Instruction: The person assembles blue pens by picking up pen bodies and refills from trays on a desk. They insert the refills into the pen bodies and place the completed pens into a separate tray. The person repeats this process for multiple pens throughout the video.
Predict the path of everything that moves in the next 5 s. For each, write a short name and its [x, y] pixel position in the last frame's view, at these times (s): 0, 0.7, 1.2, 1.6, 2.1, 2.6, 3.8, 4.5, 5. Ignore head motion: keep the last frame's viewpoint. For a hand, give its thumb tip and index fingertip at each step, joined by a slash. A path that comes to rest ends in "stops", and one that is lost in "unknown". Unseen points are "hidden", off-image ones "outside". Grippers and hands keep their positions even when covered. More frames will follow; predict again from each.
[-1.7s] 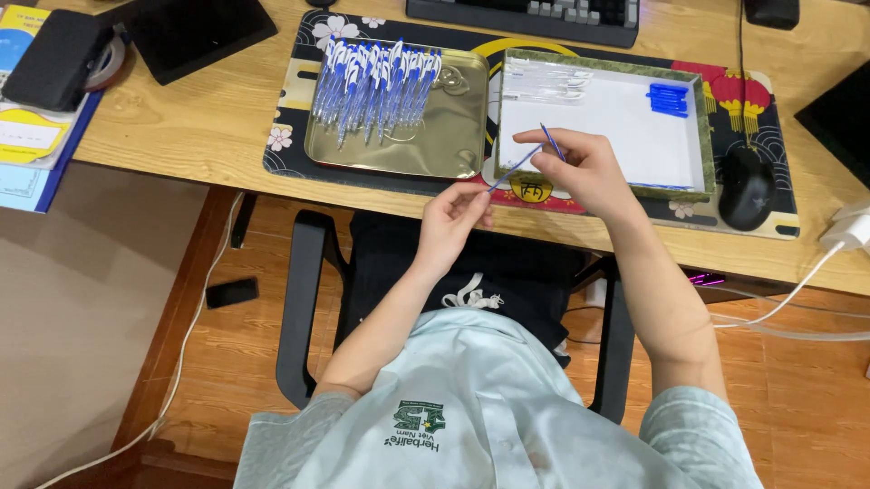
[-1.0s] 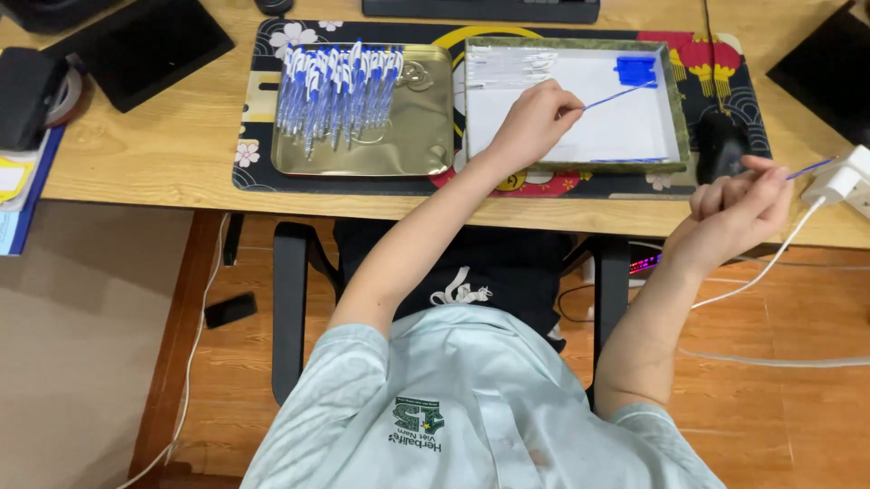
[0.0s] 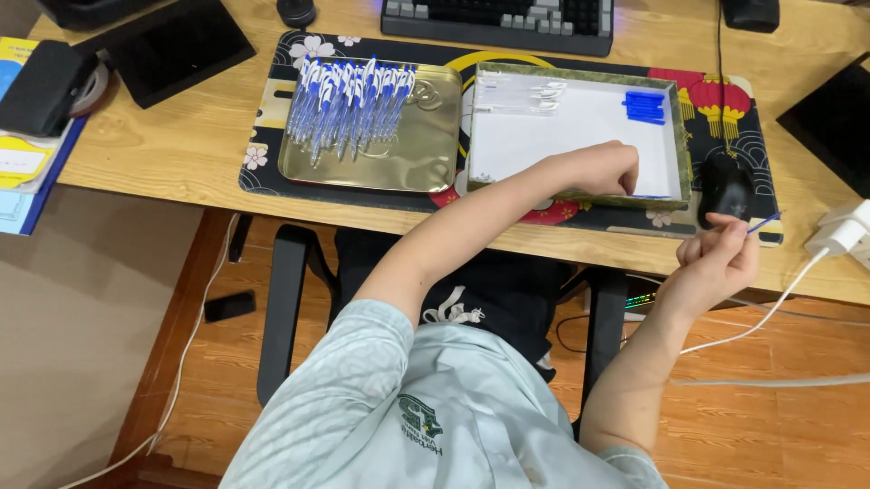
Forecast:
blue pen refill: [749, 230] [711, 237] [679, 230] [677, 233] [675, 233] [613, 225] [517, 251] [554, 243] [554, 262]
clear pen barrel with white clip: hidden hidden hidden hidden hidden [435, 165] [474, 212] [498, 230] [499, 240]
blue pen push button: hidden hidden hidden hidden hidden [457, 120] [486, 172] [507, 214] [508, 210]
left hand: [621, 191]/[627, 198] [466, 83]/[468, 93] [408, 103]/[416, 101] [400, 105]/[409, 97] [407, 100]/[409, 84] [451, 161]/[451, 143] [488, 203]/[486, 186] [509, 236]/[505, 211] [508, 240]/[506, 216]
right hand: [742, 224]/[709, 225] [731, 228]/[691, 212] [689, 217]/[652, 211] [690, 220]/[652, 213] [688, 222]/[646, 217] [621, 219]/[602, 213] [512, 242]/[500, 228] [551, 240]/[531, 230] [544, 254]/[527, 243]

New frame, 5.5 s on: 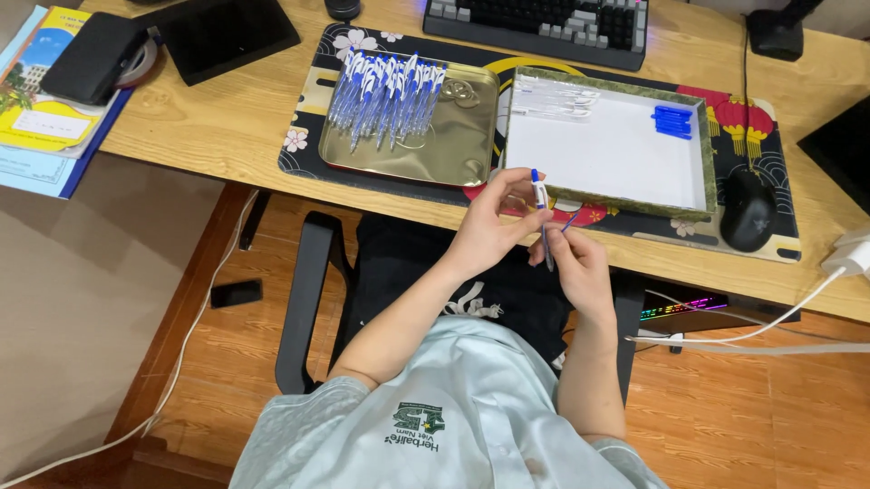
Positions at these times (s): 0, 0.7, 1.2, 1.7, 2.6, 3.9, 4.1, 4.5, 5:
blue pen refill: [567, 225] [558, 229] [626, 223] [674, 222] [738, 230] [697, 222] [678, 220] [664, 221] [691, 226]
clear pen barrel with white clip: [544, 224] [541, 220] [612, 211] [663, 200] [731, 207] [691, 200] [667, 203] [611, 208] [631, 229]
blue pen push button: [534, 175] [511, 172] [520, 77] [607, 155] [700, 103] hidden hidden hidden hidden
left hand: [554, 215]/[542, 170] [501, 160]/[509, 155] [521, 95]/[525, 71] [599, 157]/[609, 153] [675, 127]/[687, 127] [750, 140]/[741, 177] [690, 162]/[699, 177] [590, 167]/[601, 166] [574, 229]/[585, 219]
right hand: [549, 228]/[533, 255] [548, 230]/[543, 218] [608, 216]/[594, 220] [657, 212]/[653, 199] [725, 217]/[714, 211] [687, 212]/[662, 219] [665, 211]/[653, 201] [651, 216]/[635, 201] [689, 233]/[674, 197]

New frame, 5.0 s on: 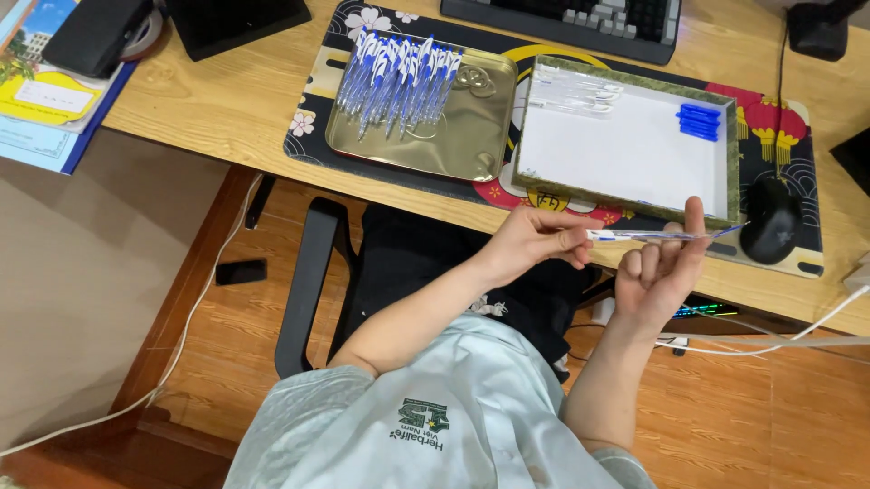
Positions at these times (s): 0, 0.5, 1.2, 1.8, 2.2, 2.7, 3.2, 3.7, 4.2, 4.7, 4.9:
blue pen refill: [710, 236] [624, 225] [758, 126] [596, 75] [596, 70] [566, 135] [550, 142] [550, 144] [695, 121] [810, 233] [819, 237]
clear pen barrel with white clip: [644, 236] [615, 207] [755, 90] [574, 88] [569, 76] hidden hidden hidden hidden hidden hidden
blue pen refill: hidden [607, 220] [553, 213] [530, 180] [531, 178] [521, 185] [521, 180] [518, 175] [598, 136] [666, 174] [681, 182]
left hand: [583, 234]/[596, 222] [578, 251]/[587, 238] [540, 242]/[550, 235] [521, 220]/[532, 211] [519, 219]/[528, 211] [515, 217]/[521, 207] [514, 213]/[522, 204] [512, 211]/[520, 202] [551, 177]/[562, 169] [610, 162]/[628, 161] [650, 180]/[655, 186]
right hand: [707, 244]/[694, 205] [598, 220]/[598, 204] [746, 100]/[738, 73] [586, 86]/[589, 80] [582, 69]/[586, 65] [529, 159]/[523, 151] [536, 161]/[533, 154] [529, 165]/[526, 156] [667, 103]/[657, 91] [786, 202]/[761, 207] [793, 208]/[767, 217]

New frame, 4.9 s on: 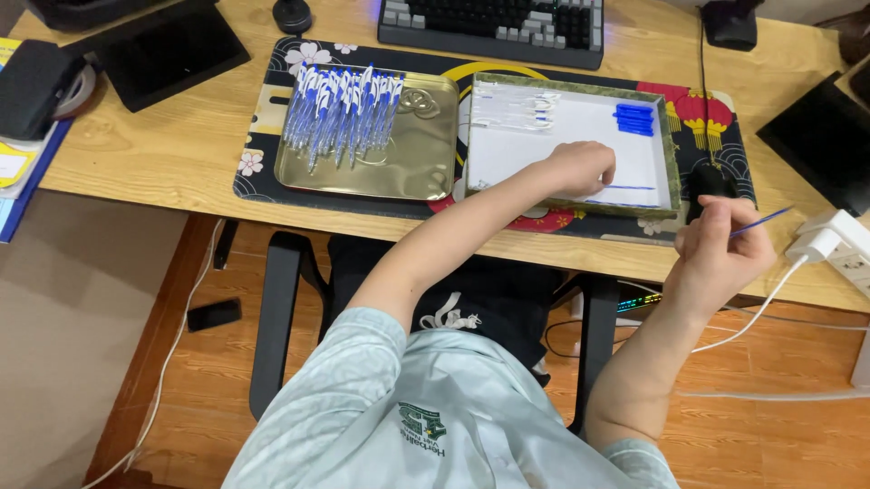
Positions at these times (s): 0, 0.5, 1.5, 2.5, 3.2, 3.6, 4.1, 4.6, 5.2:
blue pen refill: [748, 227] [724, 234] [678, 457] [752, 482] [550, 444] [533, 427] [519, 271] [547, 253] [550, 251]
blue pen refill: [621, 186] [638, 203] [627, 200] stops
blue and white click pen: hidden hidden hidden hidden hidden hidden hidden [490, 196] [477, 256]
left hand: [598, 183]/[603, 188] [648, 198]/[613, 200] [631, 158]/[638, 152] [647, 227]/[685, 225] [552, 184]/[575, 180] [402, 118]/[391, 106] [386, 114]/[388, 119] [456, 224]/[464, 204] [480, 243]/[494, 237]
right hand: [721, 203]/[700, 212] [704, 205]/[685, 210] outside/[616, 480] outside/[684, 467] outside/[508, 464] [506, 478]/[506, 462] [488, 284]/[472, 300] [526, 230]/[512, 204] [541, 235]/[514, 218]

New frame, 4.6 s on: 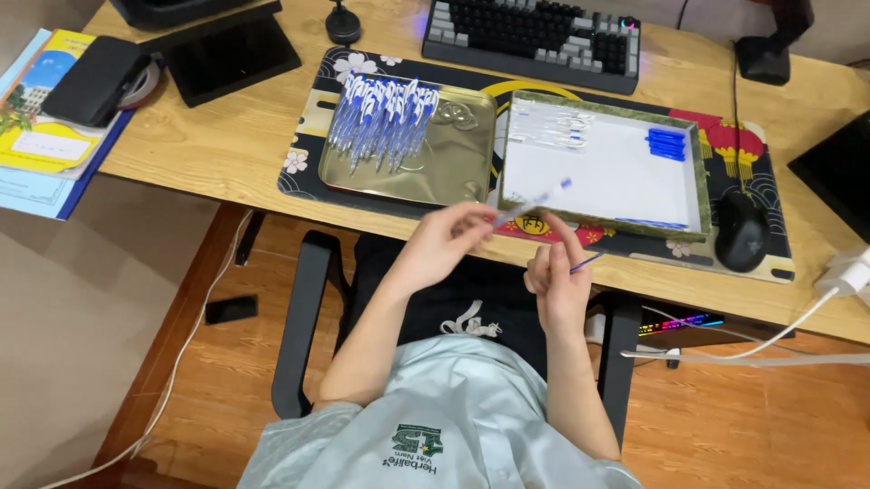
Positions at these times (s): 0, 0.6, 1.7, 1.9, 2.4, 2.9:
blue pen refill: [576, 266] [579, 265] [544, 274] [532, 273] [547, 267] [568, 254]
blue and white click pen: [523, 208] [505, 265] [495, 255] [488, 247] [504, 254] [500, 256]
left hand: [489, 233]/[498, 214] [510, 252]/[523, 248] [499, 243]/[499, 220] [490, 233]/[488, 213] [507, 258]/[500, 235] [500, 246]/[496, 217]
right hand: [557, 243]/[543, 217] [570, 248]/[544, 230] [522, 254]/[507, 247] [512, 257]/[500, 248] [516, 256]/[513, 250] [560, 243]/[534, 248]

